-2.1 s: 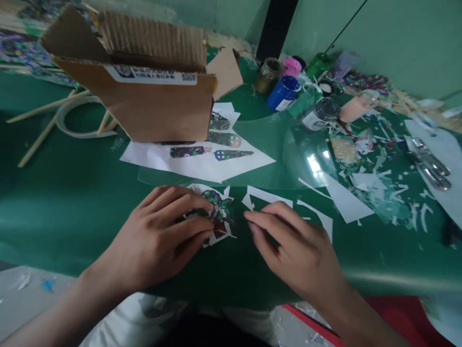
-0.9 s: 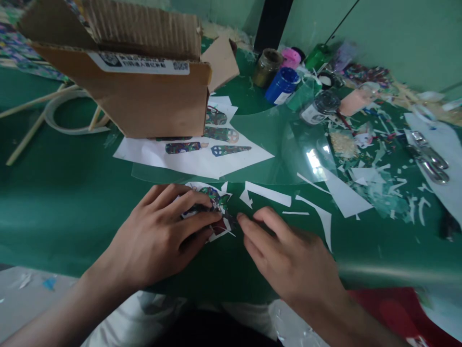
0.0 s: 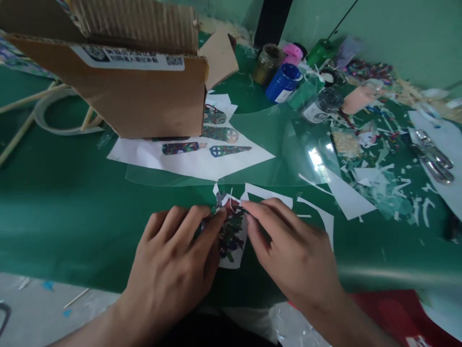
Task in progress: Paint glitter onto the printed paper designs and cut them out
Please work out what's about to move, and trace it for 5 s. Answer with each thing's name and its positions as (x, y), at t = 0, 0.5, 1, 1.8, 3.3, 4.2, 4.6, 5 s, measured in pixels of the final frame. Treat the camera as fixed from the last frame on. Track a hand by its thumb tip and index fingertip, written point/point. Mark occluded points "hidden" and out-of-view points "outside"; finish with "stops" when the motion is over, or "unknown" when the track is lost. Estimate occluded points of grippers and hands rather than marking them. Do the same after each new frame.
colorful printed paper figure cutout: (230, 234) (229, 235) (228, 235) (215, 231) (211, 224) (213, 225) (212, 224) (207, 238)
green-handled craft knife: (241, 208) (234, 211) (234, 210) (240, 220) hidden hidden (229, 240) (226, 241)
left hand: (209, 236)/(226, 213) (210, 235)/(226, 213) (210, 233)/(224, 214) (196, 231)/(214, 221) (198, 230)/(217, 223) (195, 229)/(215, 223) (193, 229)/(211, 220) (184, 238)/(204, 227)
right hand: (254, 215)/(243, 204) (246, 217)/(234, 203) (246, 217)/(233, 202) (254, 221)/(241, 216) (247, 238)/(232, 224) (261, 242)/(248, 230) (230, 250)/(226, 229) (229, 251)/(226, 231)

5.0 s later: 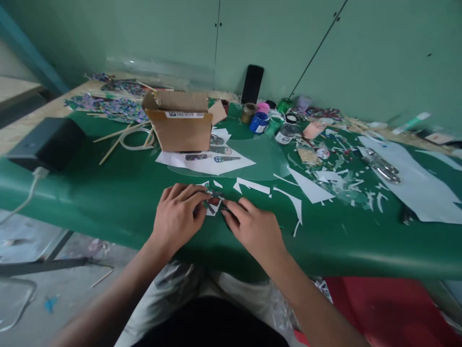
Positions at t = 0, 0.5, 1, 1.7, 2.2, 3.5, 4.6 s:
colorful printed paper figure cutout: (212, 203) (224, 214) (228, 218) (228, 213) (230, 213) (230, 211) (217, 201)
green-handled craft knife: (224, 207) (248, 196) (233, 197) hidden hidden hidden (241, 201)
left hand: (199, 201)/(210, 197) (216, 214)/(222, 204) (219, 212)/(224, 197) (218, 209)/(224, 195) (219, 210)/(225, 194) (219, 212)/(226, 194) (206, 200)/(223, 198)
right hand: (226, 210)/(225, 204) (249, 198)/(246, 196) (231, 193)/(227, 193) (233, 193)/(228, 192) (239, 197)/(230, 192) (251, 198)/(240, 195) (246, 202)/(240, 194)

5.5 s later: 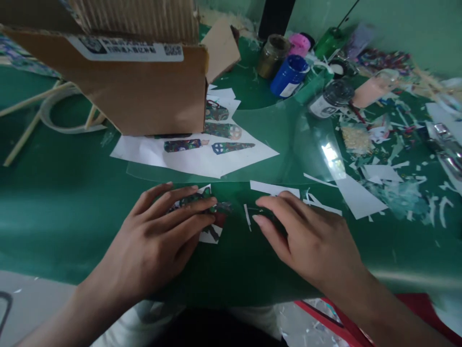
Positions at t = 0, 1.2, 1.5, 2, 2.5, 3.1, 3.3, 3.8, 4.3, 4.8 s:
colorful printed paper figure cutout: (208, 213) (208, 211) (209, 211) (209, 210) (210, 209) (209, 210) (208, 210) (209, 202) stops
green-handled craft knife: (261, 212) hidden hidden (246, 231) (234, 210) (230, 209) (230, 210) (228, 211) stops
left hand: (196, 225)/(216, 217) (198, 233)/(204, 237) (199, 231)/(205, 236) (202, 235)/(211, 232) (209, 234)/(225, 215) (210, 232)/(225, 214) (212, 234)/(224, 216) (189, 224)/(215, 216) stops
right hand: (258, 217)/(256, 210) (238, 228)/(225, 216) (245, 233)/(229, 218) (259, 232)/(245, 220) (245, 213)/(232, 202) (241, 213)/(229, 201) (243, 215)/(231, 203) (241, 217)/(230, 208) (236, 217)/(227, 207) (244, 221)/(228, 207)

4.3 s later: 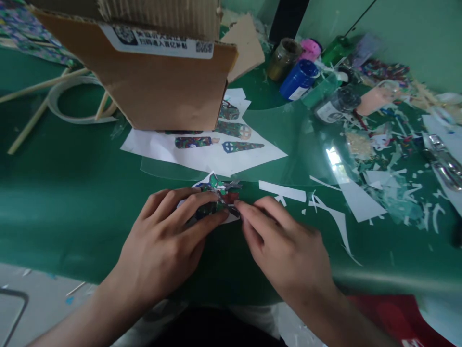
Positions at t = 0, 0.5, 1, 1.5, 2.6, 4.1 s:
colorful printed paper figure cutout: (219, 199) (220, 198) (220, 197) (226, 204) (233, 270) (243, 230)
green-handled craft knife: (237, 211) (237, 212) (249, 214) (263, 215) (271, 333) (399, 336)
left hand: (200, 221)/(227, 213) (200, 221)/(227, 213) (200, 222)/(227, 214) (199, 223)/(226, 221) (227, 288)/(237, 311) (240, 258)/(253, 236)
right hand: (247, 215)/(237, 204) (254, 219)/(237, 204) (266, 227)/(244, 209) (270, 221)/(257, 210) (259, 299)/(244, 305) (381, 331)/(366, 310)

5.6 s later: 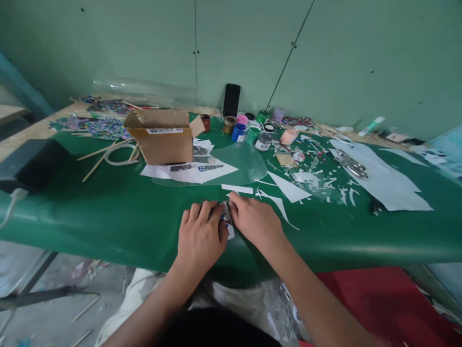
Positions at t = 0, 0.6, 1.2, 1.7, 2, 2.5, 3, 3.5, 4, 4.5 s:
colorful printed paper figure cutout: (227, 221) (227, 221) (227, 223) (226, 222) (215, 212) stops
green-handled craft knife: hidden hidden hidden hidden (247, 210) (229, 216) (231, 215) (227, 214) hidden hidden
left hand: (219, 220)/(223, 207) (219, 221)/(223, 207) (219, 221)/(223, 206) (220, 221)/(224, 205) (205, 217)/(220, 216) (200, 216)/(213, 218) (201, 216)/(214, 214) stops
right hand: (233, 204)/(232, 205) (232, 204)/(231, 204) (234, 207)/(230, 203) (242, 211)/(238, 206) (248, 210)/(243, 210) (231, 219)/(228, 218) (232, 216)/(229, 216) (231, 216)/(228, 218) (231, 217)/(229, 219) (238, 219)/(235, 222)

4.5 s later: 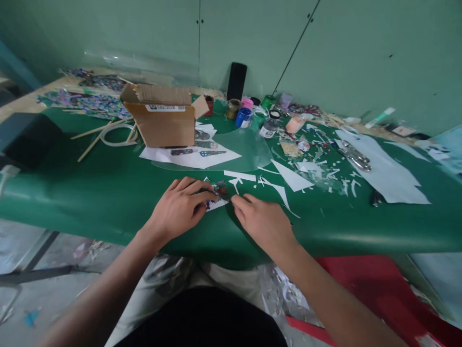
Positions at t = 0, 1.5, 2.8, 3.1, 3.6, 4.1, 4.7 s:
colorful printed paper figure cutout: (215, 195) (217, 202) (221, 206) (221, 207) (216, 209) (210, 196) (209, 197)
green-handled craft knife: hidden (228, 195) (239, 195) (227, 195) (229, 193) (235, 202) (228, 209)
left hand: (202, 201)/(216, 199) (212, 204)/(220, 198) (211, 206)/(218, 195) (215, 213)/(219, 198) (213, 209)/(218, 200) (198, 200)/(215, 206) (196, 204)/(209, 206)
right hand: (239, 204)/(236, 208) (234, 198)/(231, 200) (239, 196)/(235, 195) (228, 195)/(225, 195) (231, 193)/(227, 193) (234, 202)/(233, 205) (226, 207)/(227, 209)

